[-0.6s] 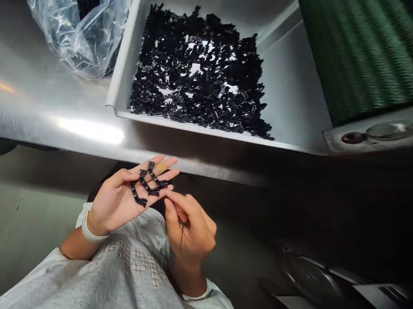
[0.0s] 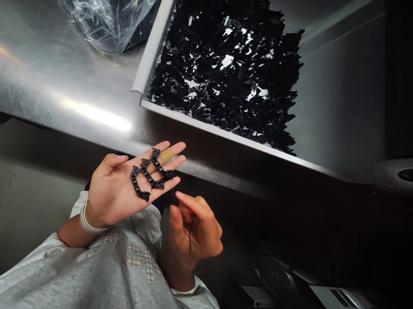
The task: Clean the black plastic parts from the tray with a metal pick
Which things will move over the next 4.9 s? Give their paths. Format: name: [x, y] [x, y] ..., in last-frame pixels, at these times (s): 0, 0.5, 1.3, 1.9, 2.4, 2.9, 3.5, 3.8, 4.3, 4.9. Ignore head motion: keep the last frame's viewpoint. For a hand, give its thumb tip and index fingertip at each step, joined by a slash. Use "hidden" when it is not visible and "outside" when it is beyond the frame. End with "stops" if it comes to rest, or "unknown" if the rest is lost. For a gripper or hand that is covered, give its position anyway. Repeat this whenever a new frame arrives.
bunch of black plastic parts: [150, 174] [148, 173] [152, 179] [147, 171] outside hidden hidden hidden hidden hidden
bunch of black plastic parts: hidden hidden hidden hidden hidden hidden hidden hidden [214, 25] [202, 42]
thin metal pick: [190, 242] [168, 240] hidden hidden [199, 207] [194, 213] [187, 209] [188, 208] [185, 207] [183, 207]
left hand: [132, 154]/[164, 139] [127, 146]/[166, 138] [139, 164]/[174, 152] [142, 174]/[163, 145] unknown
right hand: [172, 204]/[174, 192] [147, 205]/[153, 193] [147, 201]/[145, 192] [170, 198]/[175, 185] [188, 180]/[188, 171] [187, 186]/[179, 182] [180, 185]/[170, 182] [182, 184]/[172, 182] [180, 184]/[170, 181] [178, 185]/[168, 181]

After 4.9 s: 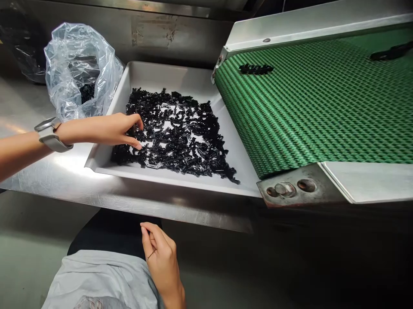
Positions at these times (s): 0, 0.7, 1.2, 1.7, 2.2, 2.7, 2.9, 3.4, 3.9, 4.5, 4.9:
bunch of black plastic parts: [134, 130] [135, 128] [116, 208] [114, 218] [112, 218] [118, 220] [121, 216] [115, 222] [109, 230] stops
thin metal pick: [152, 253] [152, 252] [134, 258] [126, 264] [127, 267] [130, 249] [136, 245] [156, 259] [167, 268] [159, 254] [161, 239]
left hand: [142, 149]/[139, 132] [149, 140]/[146, 135] [126, 182]/[126, 183] [116, 198]/[122, 190] [113, 196]/[126, 188] [118, 198]/[137, 188] [125, 207]/[142, 191] [121, 213]/[136, 204] [119, 217]/[134, 212] [118, 216]/[133, 212] [120, 219]/[135, 217]
right hand: [145, 228]/[137, 226] [144, 227]/[138, 226] [120, 227]/[119, 211] [113, 236]/[106, 225] [108, 242]/[111, 224] [118, 222]/[124, 203] [123, 220]/[126, 205] [142, 224]/[132, 218] [152, 230]/[140, 225] [138, 232]/[135, 232] [124, 228]/[129, 207]

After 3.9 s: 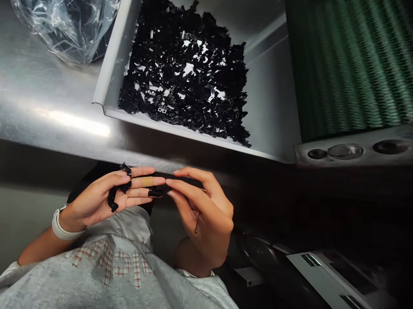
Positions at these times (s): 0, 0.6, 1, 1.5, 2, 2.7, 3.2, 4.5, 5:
bunch of black plastic parts: [126, 187] [129, 186] [128, 186] [149, 184] [145, 187] [138, 180] [136, 182] [127, 176] [136, 185]
thin metal pick: [197, 221] [183, 208] [188, 195] [194, 179] [183, 195] hidden hidden [182, 181] [185, 181]
left hand: [135, 174]/[154, 169] [136, 173]/[155, 169] [140, 176]/[159, 174] [142, 175]/[163, 173] [141, 173]/[156, 166] [139, 169]/[153, 162] [126, 157]/[151, 158] [124, 159]/[121, 176] [129, 168]/[131, 198]
right hand: [173, 187]/[163, 182] [158, 189]/[154, 188] [153, 186]/[148, 164] [161, 170]/[156, 168] [158, 173]/[155, 171] [164, 196]/[157, 187] [132, 202]/[125, 199] [172, 183]/[156, 175] [186, 178]/[161, 176]

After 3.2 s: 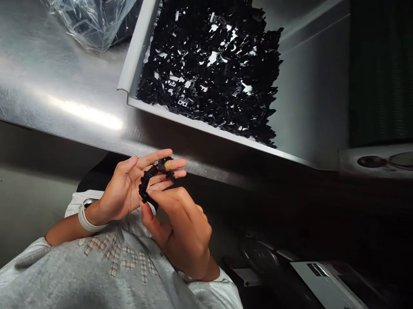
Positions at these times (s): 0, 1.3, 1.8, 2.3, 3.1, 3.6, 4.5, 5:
bunch of black plastic parts: [154, 178] [146, 171] [154, 181] [158, 186] [161, 195] [160, 179] [157, 170] [157, 171]
thin metal pick: hidden [206, 181] [211, 181] [182, 195] [175, 200] [200, 184] [191, 170] [193, 172]
left hand: [145, 151]/[172, 153] [143, 153]/[140, 171] [149, 163]/[148, 194] [146, 169]/[136, 211] [148, 183]/[136, 227] [156, 166]/[156, 193] [158, 159]/[154, 185] [157, 160]/[154, 185]
right hand: [147, 198]/[142, 195] [193, 182]/[177, 173] [211, 178]/[183, 174] [187, 228]/[198, 208] [179, 235]/[174, 218] [179, 174]/[189, 177] [172, 163]/[181, 165] [172, 165]/[181, 169]

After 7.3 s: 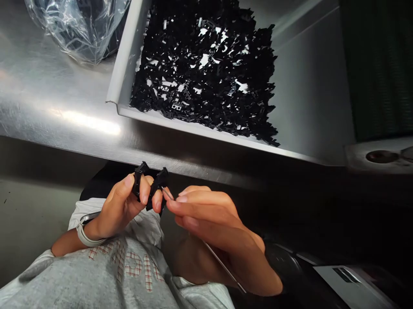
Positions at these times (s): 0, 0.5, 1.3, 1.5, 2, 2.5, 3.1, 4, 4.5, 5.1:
bunch of black plastic parts: [151, 181] [148, 183] [152, 187] [152, 188] [156, 187] [153, 179] [156, 186] stops
thin metal pick: [208, 245] [208, 243] [214, 244] [217, 245] [223, 244] [234, 251] [247, 220] [237, 216] [237, 213] [230, 206]
left hand: [139, 173]/[143, 204] [137, 174]/[143, 207] [139, 178]/[145, 213] [139, 180]/[146, 216] [146, 180]/[150, 214] [139, 171]/[146, 203] [143, 172]/[131, 206] [151, 174]/[135, 207] stops
right hand: [168, 212]/[176, 219] [177, 210]/[173, 219] [180, 210]/[190, 221] [176, 213]/[193, 223] [181, 212]/[196, 226] [184, 206]/[191, 223] [210, 202]/[226, 206] [207, 201]/[219, 205] [203, 195]/[218, 200] [201, 192]/[213, 197]

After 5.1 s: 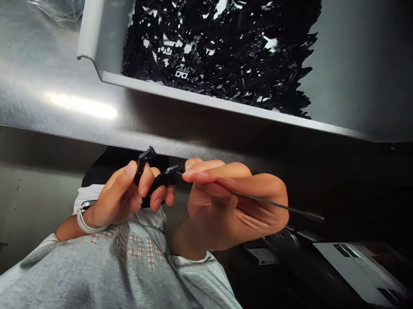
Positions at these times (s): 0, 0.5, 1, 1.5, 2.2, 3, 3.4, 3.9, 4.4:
bunch of black plastic parts: [156, 174] [152, 172] [152, 170] [150, 169] [149, 169] [151, 177] [152, 177] [155, 176] [157, 181]
thin metal pick: [253, 197] [237, 195] [233, 188] [232, 180] [243, 193] [199, 169] [200, 168] [201, 168] [203, 157]
left hand: [143, 157]/[130, 195] [146, 155]/[130, 193] [144, 151]/[128, 189] [143, 148]/[128, 188] [146, 155]/[125, 191] [141, 157]/[117, 195] [141, 158]/[118, 193] [148, 153]/[130, 192] [146, 162]/[132, 204]
right hand: [210, 179]/[227, 185] [189, 169]/[210, 183] [192, 168]/[205, 182] [198, 165]/[205, 175] [209, 174]/[214, 183] [171, 173]/[172, 187] [175, 176]/[173, 186] [166, 174]/[171, 188] [183, 165]/[166, 171]

